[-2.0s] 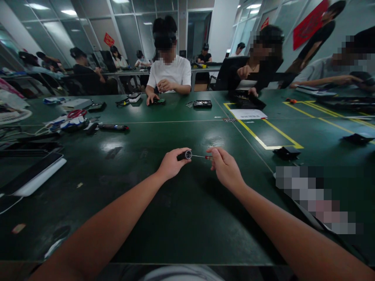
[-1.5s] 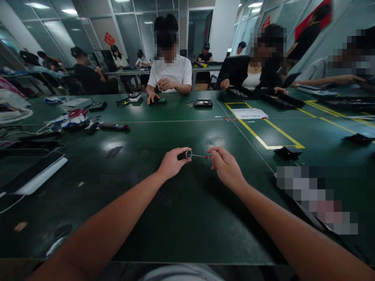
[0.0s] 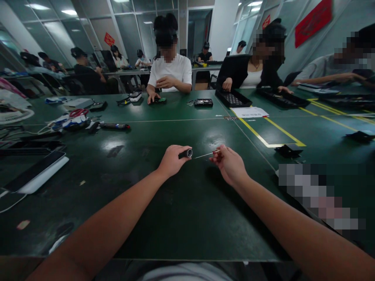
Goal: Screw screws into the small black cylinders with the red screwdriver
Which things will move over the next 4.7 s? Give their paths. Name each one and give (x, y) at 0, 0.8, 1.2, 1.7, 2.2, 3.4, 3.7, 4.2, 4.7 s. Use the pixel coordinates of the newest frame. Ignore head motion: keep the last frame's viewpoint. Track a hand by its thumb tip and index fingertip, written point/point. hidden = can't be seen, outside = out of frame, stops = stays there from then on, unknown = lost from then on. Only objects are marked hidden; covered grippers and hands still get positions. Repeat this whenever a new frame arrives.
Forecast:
right hand: (219, 143)/(217, 150) (217, 145)/(214, 147) (214, 147)/(208, 151) (211, 151)/(204, 149) (214, 149)/(209, 149) (217, 144)/(215, 147) (217, 145)/(215, 147) (216, 146)/(213, 148) (214, 149)/(208, 148)

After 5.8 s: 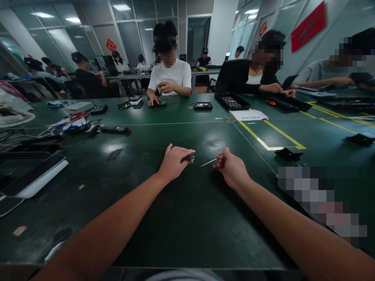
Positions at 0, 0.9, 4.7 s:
small black cylinder: (188, 158) (200, 161) hidden
left hand: (191, 161)/(194, 153) (206, 166)/(205, 159) unknown

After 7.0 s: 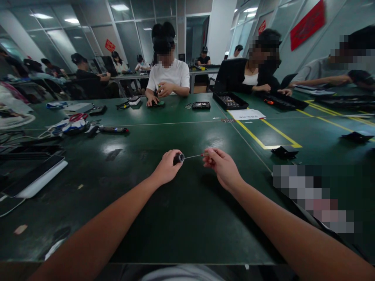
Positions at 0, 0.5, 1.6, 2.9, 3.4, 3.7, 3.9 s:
right hand: (208, 149)/(205, 152) (205, 150)/(202, 153) (206, 151)/(203, 153) (203, 159)/(199, 151) stops

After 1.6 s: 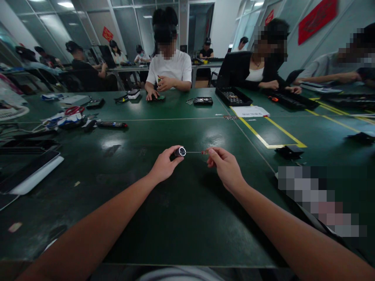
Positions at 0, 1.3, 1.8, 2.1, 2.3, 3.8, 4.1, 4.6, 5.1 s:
red screwdriver: (202, 152) (201, 159) (200, 160) (201, 161) (201, 158) (211, 154) (212, 153) stops
small black cylinder: (180, 152) (180, 158) (179, 157) (180, 159) (179, 157) (178, 151) (177, 148) (186, 148) (187, 156)
left hand: (181, 158)/(183, 148) (184, 163)/(187, 152) (183, 162)/(185, 151) (184, 163)/(187, 153) (183, 162)/(186, 152) (182, 155)/(182, 144) (185, 150)/(183, 147) (192, 152)/(195, 151) (195, 158)/(195, 160)
right hand: (208, 149)/(204, 152) (205, 158)/(201, 149) (204, 158)/(201, 152) (207, 155)/(203, 154) (206, 156)/(205, 157) (220, 143)/(217, 148) (221, 143)/(217, 148) stops

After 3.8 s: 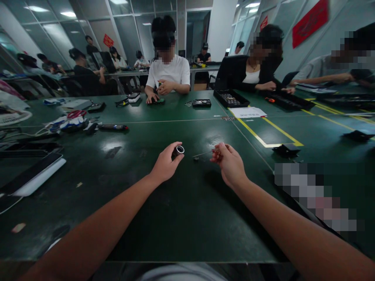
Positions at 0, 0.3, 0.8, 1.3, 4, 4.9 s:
small black cylinder: (178, 151) (177, 148) (185, 148) (187, 156) hidden (68, 176)
left hand: (182, 155)/(182, 145) (184, 150)/(182, 147) (192, 152)/(194, 151) (195, 158)/(194, 160) unknown

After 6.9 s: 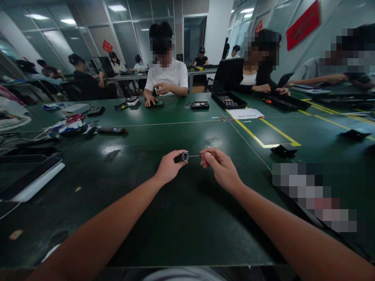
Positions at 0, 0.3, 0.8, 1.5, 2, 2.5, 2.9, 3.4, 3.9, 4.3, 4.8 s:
red screwdriver: (200, 155) (202, 157) (202, 159) (201, 160) (202, 162) (201, 160) (201, 161) (205, 156) (206, 156) stops
right hand: (206, 152)/(200, 154) (207, 151)/(200, 154) (207, 152)/(200, 155) (204, 156)/(199, 153) (205, 156)/(199, 155) (203, 157)/(203, 154) (204, 156)/(203, 155) (209, 148)/(208, 154) (212, 147)/(212, 152) stops

